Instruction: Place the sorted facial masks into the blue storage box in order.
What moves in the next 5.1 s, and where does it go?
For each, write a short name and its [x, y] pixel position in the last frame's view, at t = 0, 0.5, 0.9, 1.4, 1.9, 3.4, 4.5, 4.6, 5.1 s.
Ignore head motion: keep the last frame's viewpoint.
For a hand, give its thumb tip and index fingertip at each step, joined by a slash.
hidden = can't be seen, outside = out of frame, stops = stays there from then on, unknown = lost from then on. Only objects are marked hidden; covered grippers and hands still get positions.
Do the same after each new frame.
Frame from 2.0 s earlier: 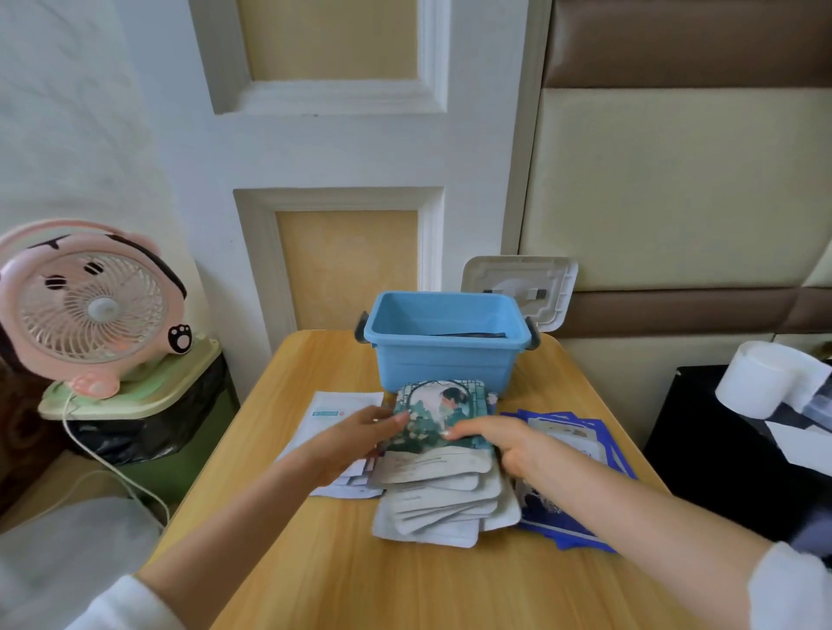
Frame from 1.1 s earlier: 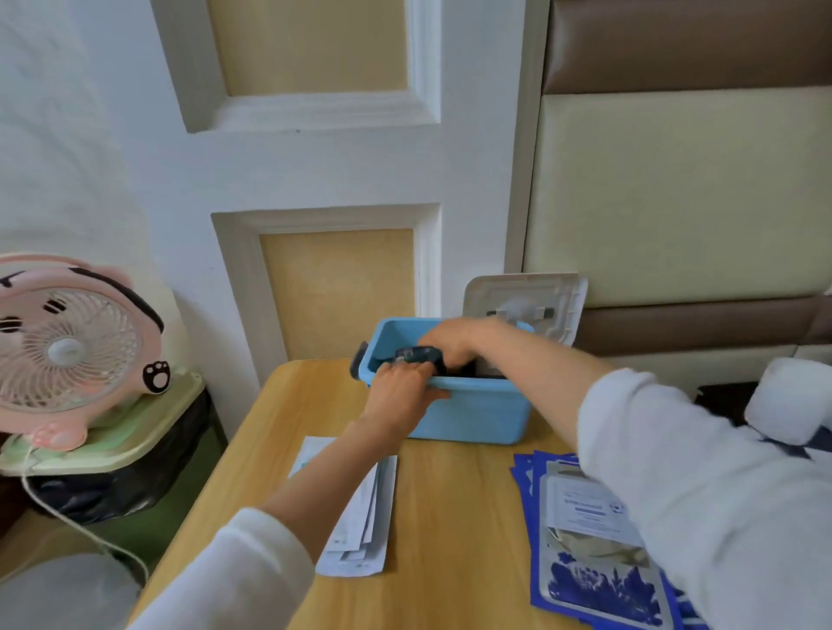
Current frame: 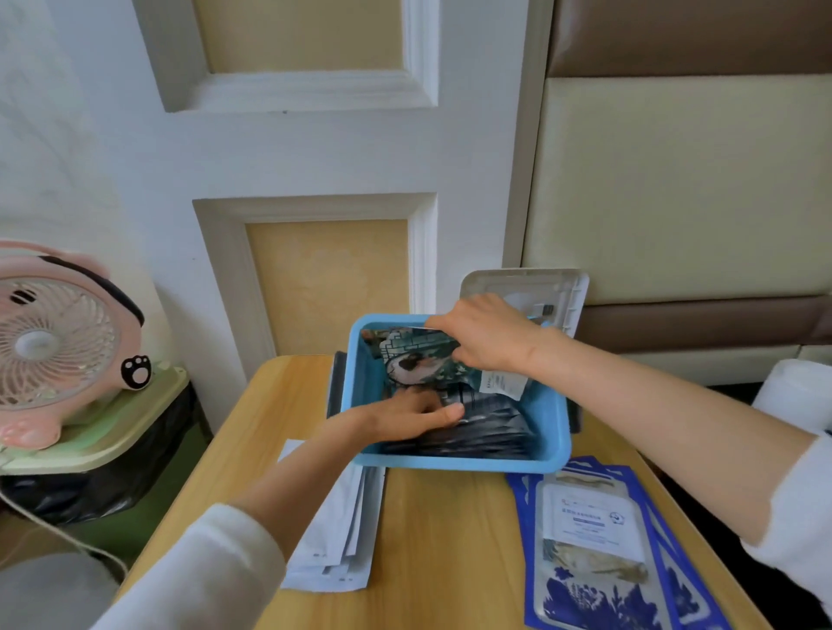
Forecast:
light blue storage box: [455, 394] [458, 387] [455, 394] [457, 392] [457, 392] [442, 467] [440, 486] stops
stack of green illustrated mask packets: [439, 360] [444, 373] [435, 384] [469, 504] stops
stack of white mask packets: [331, 517] [331, 517] [331, 517] [310, 522] [354, 554] hidden [465, 476] stops
stack of dark blue mask packets: [605, 548] [605, 548] [605, 548] [605, 548] [605, 548] [605, 548] [694, 624] [710, 629] [688, 435]
left hand: [476, 410]/[447, 421] [480, 411]/[461, 408] [464, 382]/[440, 368] [311, 465]/[261, 463] [344, 516]/[327, 503] [474, 471]/[446, 401] [629, 579]/[614, 548] [647, 584]/[636, 557] [625, 527]/[641, 510]
right hand: [452, 338]/[423, 322] [461, 347]/[432, 339] [439, 374]/[423, 367] [366, 476]/[371, 467] [368, 532]/[360, 504] [410, 430]/[411, 431] [634, 536]/[646, 543] [642, 548]/[654, 547] [670, 424]/[678, 388]

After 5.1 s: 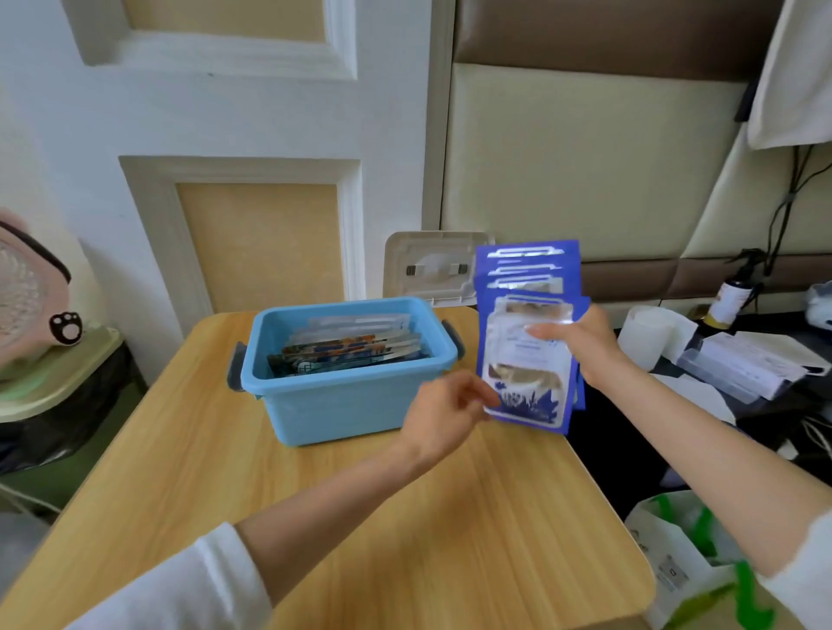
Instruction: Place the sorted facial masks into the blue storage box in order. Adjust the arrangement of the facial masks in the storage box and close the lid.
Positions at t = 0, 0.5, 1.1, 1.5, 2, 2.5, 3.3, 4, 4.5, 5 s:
light blue storage box: [348, 372] [348, 372] [348, 372] [348, 372] [357, 397] [366, 390] [370, 372] [325, 358] [337, 361] [340, 351]
stack of dark blue mask packets: [529, 338] [365, 180] [293, 319] [297, 324] [302, 339] [303, 361] [253, 356] stops
left hand: [481, 398]/[493, 388] [363, 337]/[343, 326] [361, 357]/[341, 331] [344, 358]/[343, 350] [264, 368]/[266, 361] [270, 366]/[269, 343] [273, 360]/[265, 336] [291, 406]/[258, 374] [295, 347]/[290, 366] [274, 316]/[278, 361]
right hand: [525, 337]/[533, 312] [380, 207]/[393, 168] [343, 338]/[337, 329] [322, 342]/[344, 348] [323, 349]/[359, 353] [313, 355]/[355, 357] [440, 309]/[452, 328] [388, 261]/[356, 238] [394, 257]/[396, 258] [390, 256]/[400, 267]

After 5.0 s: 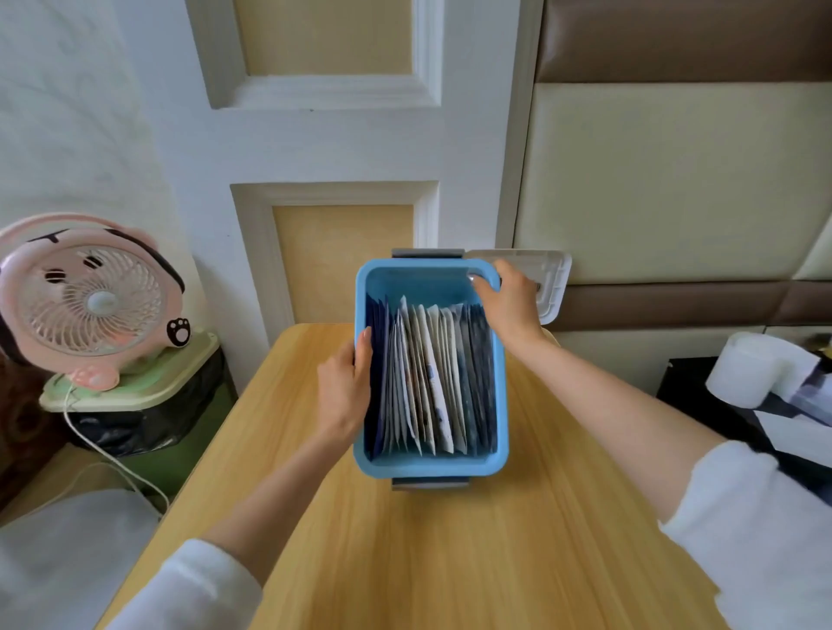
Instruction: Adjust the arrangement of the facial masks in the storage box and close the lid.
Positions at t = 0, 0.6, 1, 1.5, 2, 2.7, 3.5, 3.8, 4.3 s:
light blue storage box: [432, 369] [425, 370] [422, 369] [457, 351] [419, 382] [417, 368] [416, 364] stops
stack of green illustrated mask packets: [432, 378] [432, 378] [432, 378] [432, 378] [432, 378] [432, 378] [432, 378] [432, 378] [373, 330]
left hand: [364, 331]/[364, 374] [360, 347]/[362, 384] [359, 342]/[360, 379] [384, 333]/[369, 342] [393, 313]/[385, 315] [357, 291]/[375, 302] [356, 285]/[373, 296] [371, 288]/[369, 299] [371, 290]/[369, 300]
right hand: [472, 275]/[482, 287] [469, 278]/[475, 283] [469, 276]/[473, 276] [540, 302]/[540, 314] [487, 335]/[474, 317] [468, 311]/[445, 321] [463, 307]/[440, 333] [432, 342]/[423, 310] [398, 344]/[397, 340]

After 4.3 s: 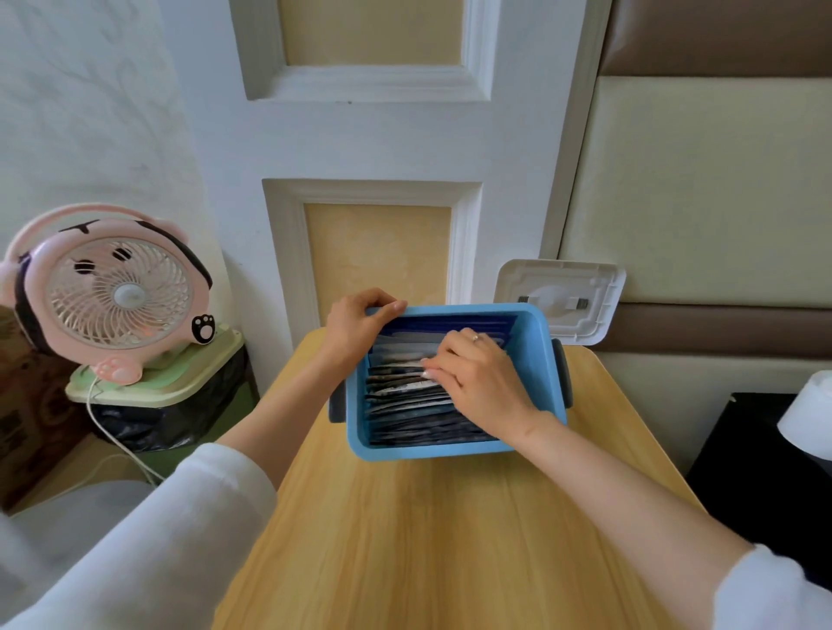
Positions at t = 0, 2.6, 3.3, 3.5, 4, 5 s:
light blue storage box: [452, 382] [538, 617] stops
stack of green illustrated mask packets: [413, 382] [473, 588] [499, 567] [508, 571] [499, 568] [525, 566]
right hand: [430, 364]/[429, 358] [515, 576]/[534, 590] [566, 578]/[565, 587] [567, 579]/[574, 589] [564, 579]/[566, 582] outside/[606, 624]

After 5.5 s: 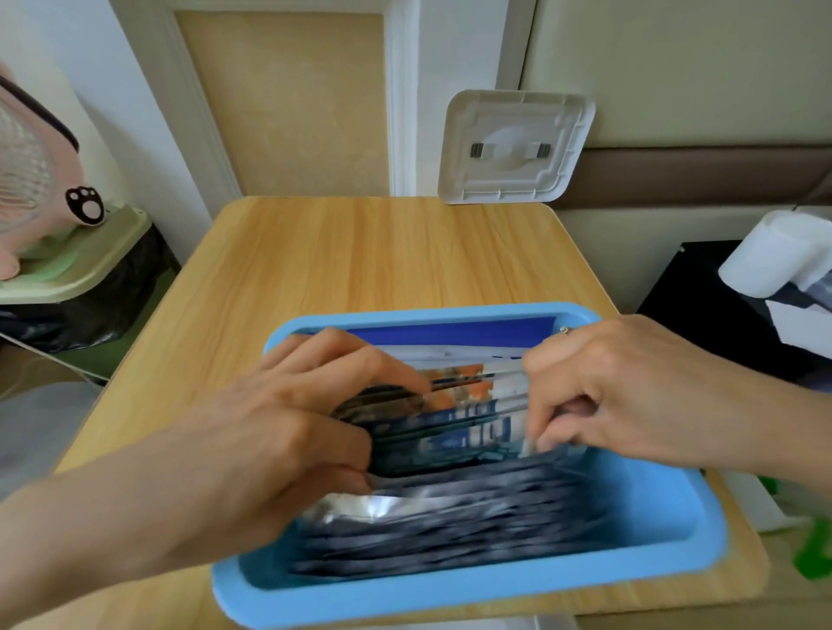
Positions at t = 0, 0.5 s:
stack of green illustrated mask packets: [449, 420] [468, 421]
right hand: [547, 447]/[543, 454] [564, 477]/[575, 483]

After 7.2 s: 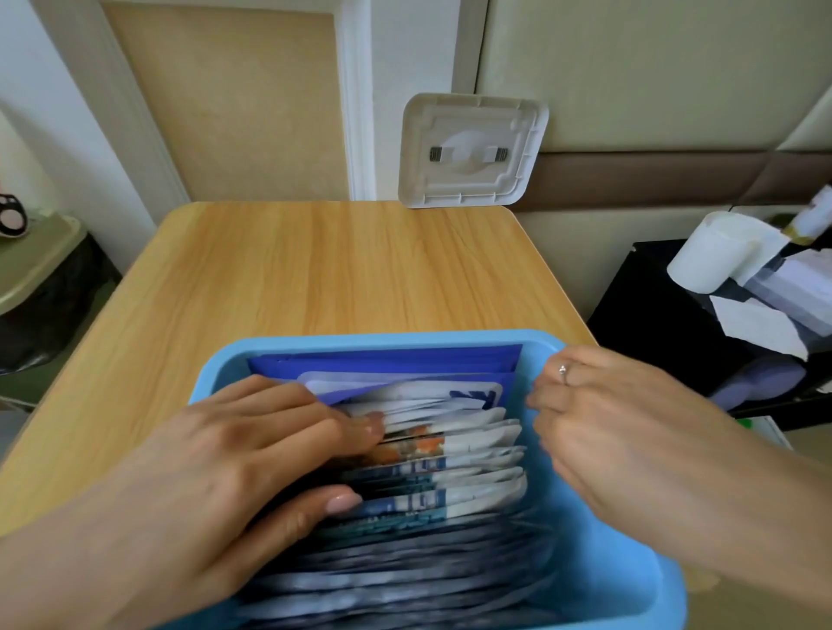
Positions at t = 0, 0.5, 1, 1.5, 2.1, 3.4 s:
light blue storage box: [422, 500] [422, 500] [422, 500] [422, 500] [411, 486] [386, 283]
stack of green illustrated mask packets: [416, 478] [416, 473] [410, 489] [419, 486] [384, 480] [384, 480]
stack of white mask packets: [410, 409] [410, 409] [374, 417] [404, 414] [382, 405] [382, 405]
left hand: [360, 465]/[355, 436] [358, 488]/[381, 422] [388, 526]/[441, 433] [372, 523]/[390, 428] [327, 340]/[318, 354] [286, 290]/[297, 340]

